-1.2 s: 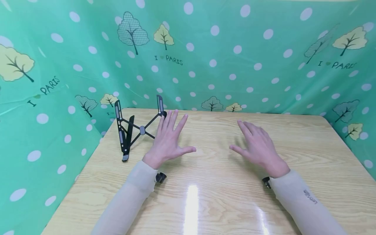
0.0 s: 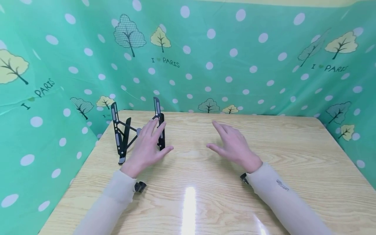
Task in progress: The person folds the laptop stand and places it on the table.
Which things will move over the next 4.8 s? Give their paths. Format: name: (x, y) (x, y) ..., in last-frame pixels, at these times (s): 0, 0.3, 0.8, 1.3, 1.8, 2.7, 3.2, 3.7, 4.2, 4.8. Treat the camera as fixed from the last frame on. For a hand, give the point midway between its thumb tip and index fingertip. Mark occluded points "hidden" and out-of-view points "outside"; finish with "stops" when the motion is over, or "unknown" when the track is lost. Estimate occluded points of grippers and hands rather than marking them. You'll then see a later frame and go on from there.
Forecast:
black folding laptop stand: (139, 132) (139, 132) (139, 132) (139, 132) (139, 132) (139, 133) (139, 133) (141, 133) (145, 134) (152, 134)
left hand: (166, 135) (158, 135) (142, 135) (130, 133) (118, 129) (111, 130) (111, 131) (113, 132) (117, 132) (124, 132)
right hand: (208, 133) (200, 133) (185, 129) (169, 127) (158, 124) (156, 123) (156, 122) (159, 123) (164, 124) (170, 125)

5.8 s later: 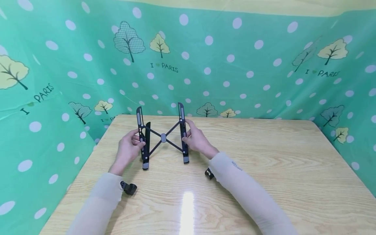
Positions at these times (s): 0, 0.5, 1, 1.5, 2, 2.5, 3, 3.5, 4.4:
black folding laptop stand: (163, 138) (168, 138) (173, 138) (180, 138) (185, 138) (191, 139) (196, 139) (201, 139) (205, 140)
left hand: (137, 136) (142, 136) (148, 136) (155, 136) (161, 136) (167, 136) (172, 136) (177, 137) (182, 136)
right hand: (182, 129) (186, 129) (192, 130) (199, 130) (205, 131) (210, 131) (215, 132) (220, 133) (226, 134)

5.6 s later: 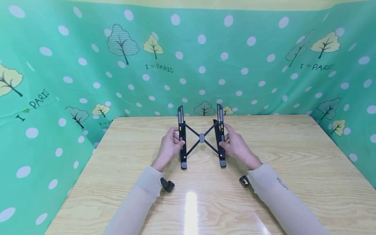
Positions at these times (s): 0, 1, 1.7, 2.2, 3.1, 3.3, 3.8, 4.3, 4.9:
left hand: (179, 136) (185, 136) (192, 137) (197, 137) stops
right hand: (221, 133) (216, 134) (211, 135) (207, 136) (206, 137) (206, 136) (208, 137) (208, 139) (208, 141)

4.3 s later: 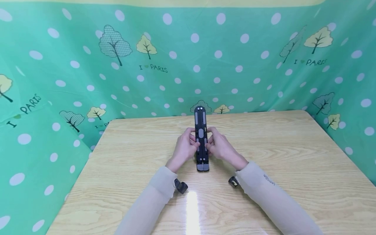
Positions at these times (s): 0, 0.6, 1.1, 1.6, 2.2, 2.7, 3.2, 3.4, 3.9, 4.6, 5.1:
left hand: (195, 138) (196, 137) (194, 146) (195, 162) (195, 164) (195, 164) (191, 164) (189, 161) (183, 156) (181, 161) (179, 159)
right hand: (204, 138) (205, 140) (208, 129) (208, 120) (207, 121) (207, 122) (211, 122) stops

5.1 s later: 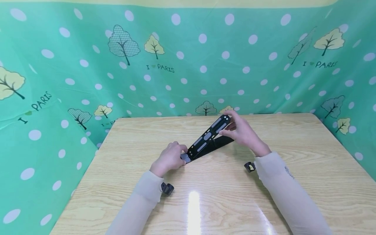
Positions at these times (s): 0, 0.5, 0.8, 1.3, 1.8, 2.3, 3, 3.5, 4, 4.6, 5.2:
left hand: (184, 159) (183, 156) (183, 154) (182, 151) (182, 148) (180, 150) (182, 143) (183, 140) (185, 137) (185, 139) (189, 140)
right hand: (220, 122) (223, 126) (224, 127) (225, 130) (226, 129) (233, 127) (232, 134) (230, 140) (224, 148) (224, 142) (222, 146)

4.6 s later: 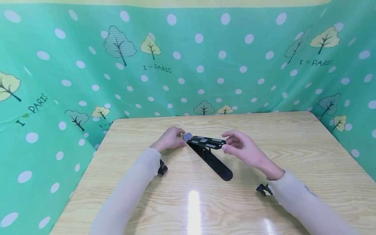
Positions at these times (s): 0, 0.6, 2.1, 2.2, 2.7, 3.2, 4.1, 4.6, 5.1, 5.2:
left hand: (183, 139) (186, 140) (198, 134) (198, 133) (198, 132) (195, 134) (197, 145) (199, 149) stops
right hand: (221, 142) (219, 145) (208, 150) (208, 150) (210, 150) (222, 140) (217, 142) (214, 146) stops

